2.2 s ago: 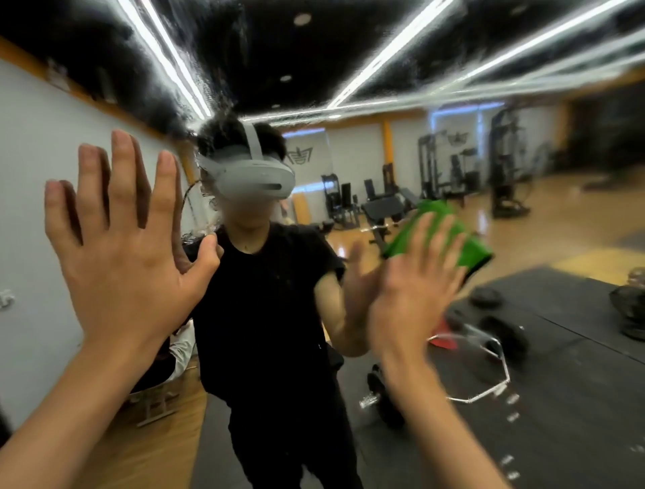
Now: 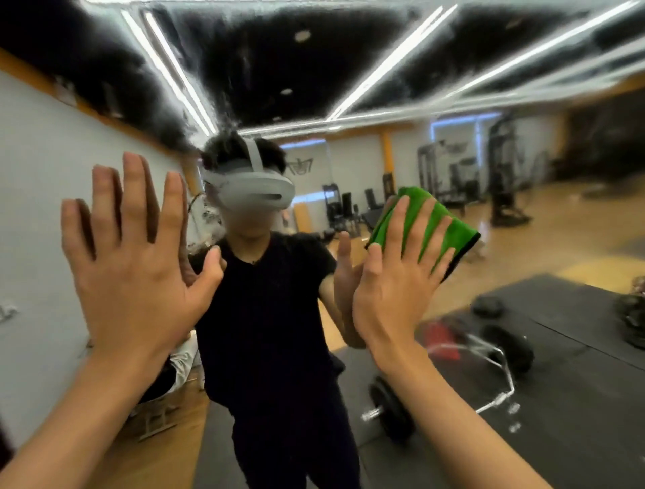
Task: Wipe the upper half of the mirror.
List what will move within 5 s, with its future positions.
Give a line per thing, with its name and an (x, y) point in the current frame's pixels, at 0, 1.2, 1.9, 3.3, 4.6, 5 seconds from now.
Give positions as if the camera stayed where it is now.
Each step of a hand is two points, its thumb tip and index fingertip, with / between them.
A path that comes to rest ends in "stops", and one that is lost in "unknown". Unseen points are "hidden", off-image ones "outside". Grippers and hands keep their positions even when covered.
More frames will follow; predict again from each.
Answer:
green cleaning cloth: (421, 232) (163, 66) (283, 73) (242, 55) (82, 68) (80, 80)
left hand: (209, 241)/(164, 169) (205, 247)/(162, 173) (206, 248)/(165, 173) (207, 251)/(165, 177) outside outside
right hand: (376, 244)/(409, 205) (123, 142)/(102, 61) (261, 142)/(253, 60) (206, 106)/(202, 30) (20, 83)/(46, 3) (32, 117)/(60, 37)

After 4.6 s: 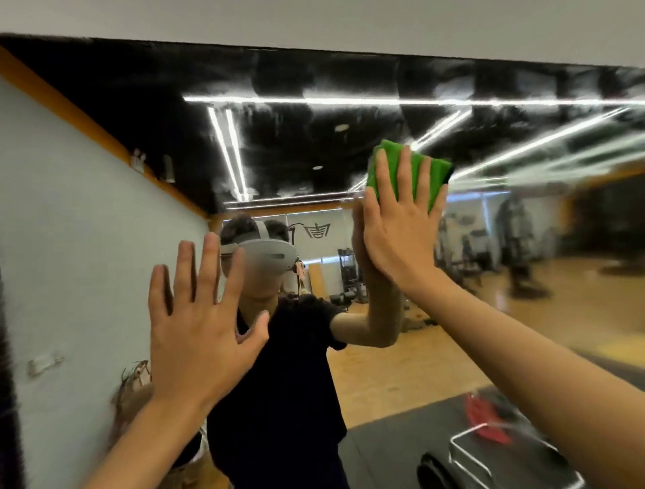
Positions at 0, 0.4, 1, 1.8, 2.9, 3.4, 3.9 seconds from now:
green cleaning cloth: (407, 181) (403, 187) (385, 160) (438, 226) (375, 286) (350, 313) (382, 360)
right hand: (373, 188)/(388, 148) (376, 206)/(383, 163) (359, 184)/(362, 137) (398, 234)/(427, 198) (325, 313)/(345, 262) (302, 342)/(323, 288) (333, 387)/(350, 336)

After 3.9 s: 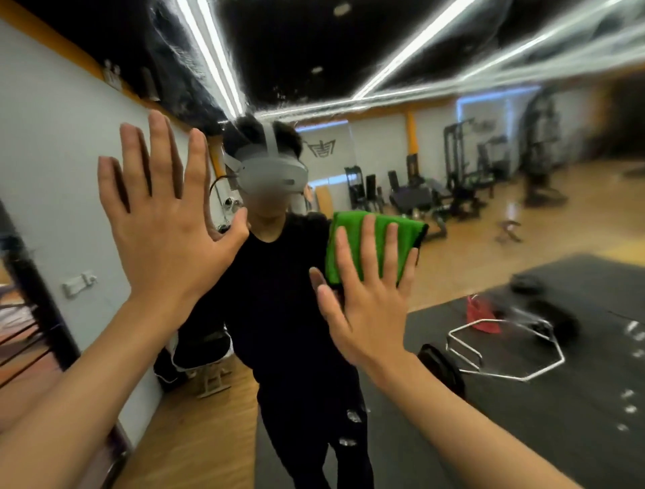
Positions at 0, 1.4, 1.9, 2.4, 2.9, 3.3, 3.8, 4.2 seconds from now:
green cleaning cloth: (373, 250) (375, 331) (392, 332) (394, 329) (387, 279) (335, 136) (325, 130) (229, 29)
left hand: (237, 204)/(188, 128) (281, 339)/(280, 256) (289, 337)/(279, 255) (287, 326)/(283, 256) (287, 332)/(280, 258) (264, 321)/(257, 250) (37, 252)/outside (35, 249)/outside
right hand: (322, 278)/(339, 228) (348, 373)/(344, 326) (366, 373)/(363, 324) (364, 364)/(361, 319) (347, 305)/(355, 257) (282, 167)/(297, 109) (277, 162)/(293, 101) (159, 58)/outside

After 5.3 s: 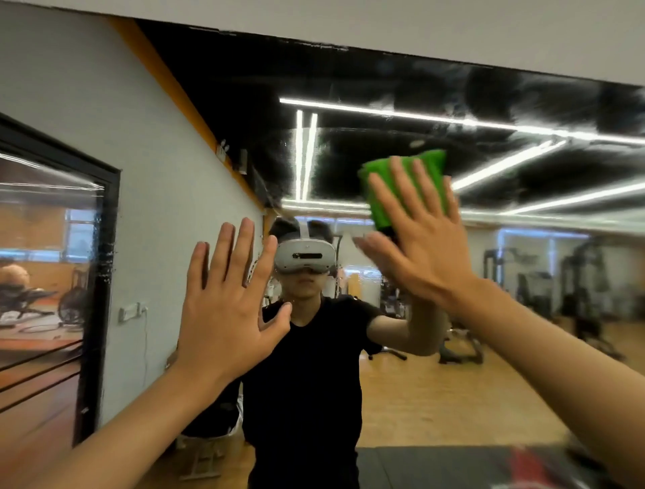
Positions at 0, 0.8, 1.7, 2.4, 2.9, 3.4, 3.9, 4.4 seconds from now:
green cleaning cloth: (406, 193) (435, 187) (459, 226) (488, 183) (425, 183) (327, 193) (426, 196) (497, 222)
right hand: (369, 228)/(380, 175) (380, 197)/(423, 158) (417, 252)/(439, 199) (445, 194)/(475, 157) (387, 209)/(407, 159) (285, 227)/(292, 179) (376, 208)/(409, 166) (449, 226)/(481, 192)

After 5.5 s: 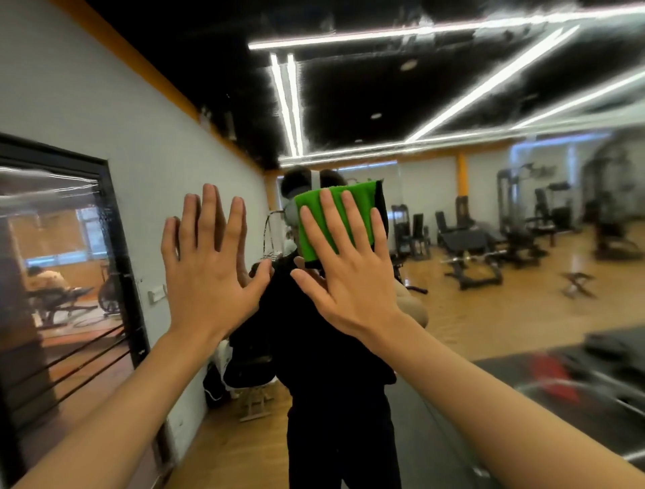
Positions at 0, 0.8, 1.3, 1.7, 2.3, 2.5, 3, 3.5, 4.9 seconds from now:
green cleaning cloth: (341, 223) (470, 259) (433, 262) (382, 294) (458, 305) (350, 272) (291, 143) (270, 147) outside
left hand: (264, 254)/(231, 194) (255, 329)/(243, 266) (262, 352)/(259, 282) (256, 338)/(257, 281) (257, 337)/(258, 283) (258, 337)/(260, 283) (220, 334)/(216, 271) (64, 275)/(39, 217) (63, 279)/(32, 221)
right hand: (296, 264)/(309, 206) (432, 274)/(466, 234) (396, 279)/(424, 235) (353, 332)/(353, 283) (416, 317)/(451, 278) (302, 295)/(331, 243) (237, 165)/(264, 110) (220, 172)/(254, 115) outside

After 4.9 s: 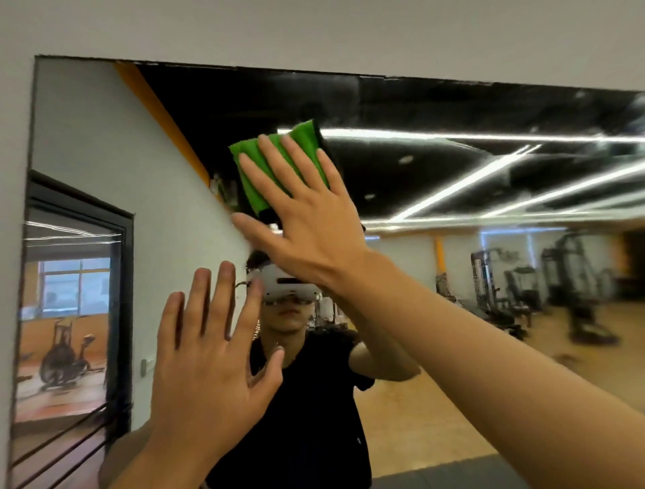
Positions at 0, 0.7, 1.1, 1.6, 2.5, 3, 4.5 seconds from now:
green cleaning cloth: (282, 171) (385, 206) (347, 238) (379, 240) (472, 331) (498, 341) (338, 195)
left hand: (275, 345)/(249, 277) (276, 348)/(250, 277) (277, 349)/(250, 278) (280, 349)/(252, 277) (286, 351)/(251, 276) (286, 351)/(251, 277) (264, 355)/(240, 281)
right hand: (240, 213)/(250, 153) (354, 243)/(358, 188) (281, 272)/(316, 209) (320, 265)/(350, 211) (430, 363)/(446, 301) (455, 367)/(479, 310) (275, 219)/(309, 165)

